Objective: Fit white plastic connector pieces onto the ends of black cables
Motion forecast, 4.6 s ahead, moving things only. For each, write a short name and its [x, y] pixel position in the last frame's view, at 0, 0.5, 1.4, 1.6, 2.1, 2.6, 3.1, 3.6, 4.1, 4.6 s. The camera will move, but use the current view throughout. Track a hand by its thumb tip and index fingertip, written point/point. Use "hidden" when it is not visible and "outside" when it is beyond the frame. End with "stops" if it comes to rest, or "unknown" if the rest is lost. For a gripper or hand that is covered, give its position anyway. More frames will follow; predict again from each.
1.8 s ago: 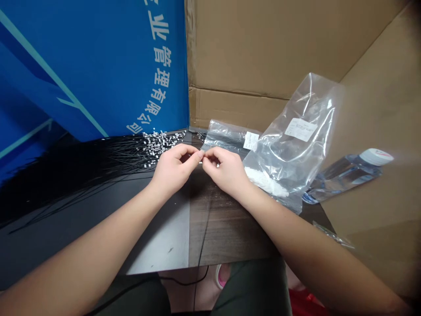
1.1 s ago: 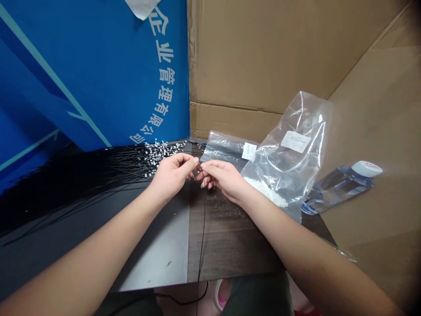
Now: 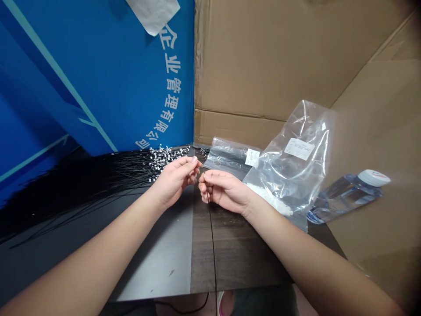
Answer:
thin black cable: [212, 241] [217, 238] [218, 240] [218, 240] [221, 240] [224, 253] [218, 254] [212, 254] [212, 253] [215, 256]
left hand: [201, 160]/[199, 166] [202, 162]/[199, 167] [209, 172]/[205, 174] [208, 171]/[205, 173] [210, 174]/[209, 172] [213, 179]/[214, 173] [209, 171]/[206, 175] [208, 170]/[206, 169] stops
right hand: [203, 176]/[202, 182] [207, 170]/[207, 175] [199, 178]/[204, 185] [199, 178]/[204, 184] [206, 175]/[202, 177] [209, 176]/[202, 175] [206, 173]/[202, 183] stops

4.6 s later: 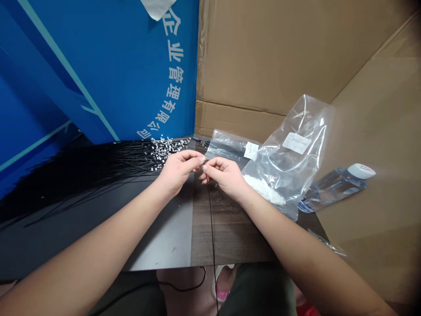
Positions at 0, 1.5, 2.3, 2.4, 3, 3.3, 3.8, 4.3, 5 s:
thin black cable: [212, 235] [228, 239] [227, 234] [225, 231] [228, 232] [229, 232] [230, 232] [237, 233] [238, 233]
left hand: [208, 160]/[205, 161] [202, 166]/[200, 169] [202, 160]/[203, 162] [203, 161]/[204, 163] [204, 164]/[207, 164] [203, 161]/[203, 165] [204, 164]/[205, 166] [204, 162]/[203, 166] [207, 164]/[205, 169]
right hand: [200, 166]/[204, 171] [213, 156]/[216, 161] [207, 158]/[209, 163] stops

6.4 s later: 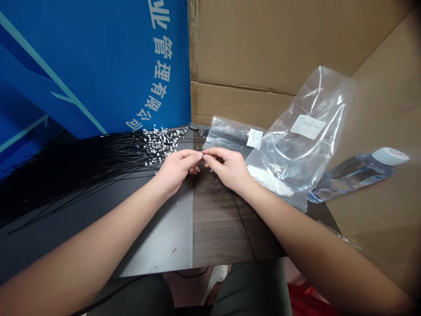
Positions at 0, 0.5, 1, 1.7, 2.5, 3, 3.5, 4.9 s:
thin black cable: [245, 228] [245, 228] [250, 227] [250, 229] [250, 231] [252, 231] stops

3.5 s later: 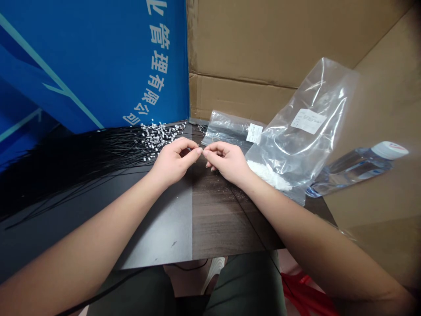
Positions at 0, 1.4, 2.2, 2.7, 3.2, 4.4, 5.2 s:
thin black cable: [253, 225] [253, 226] [248, 223] [247, 224] [248, 225] [248, 222] [254, 212]

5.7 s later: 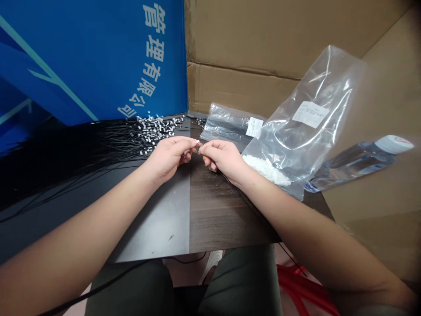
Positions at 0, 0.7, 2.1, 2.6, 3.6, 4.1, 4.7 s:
thin black cable: [253, 205] [248, 211] stops

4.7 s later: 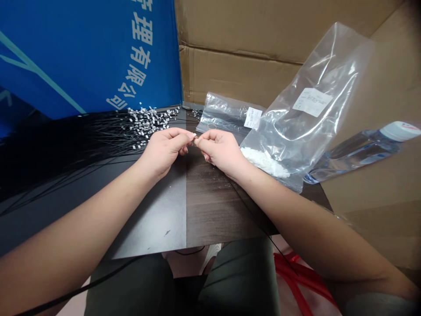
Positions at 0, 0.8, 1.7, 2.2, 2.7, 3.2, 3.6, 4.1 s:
thin black cable: [246, 205] [246, 204] [231, 219] [195, 217] [191, 217] stops

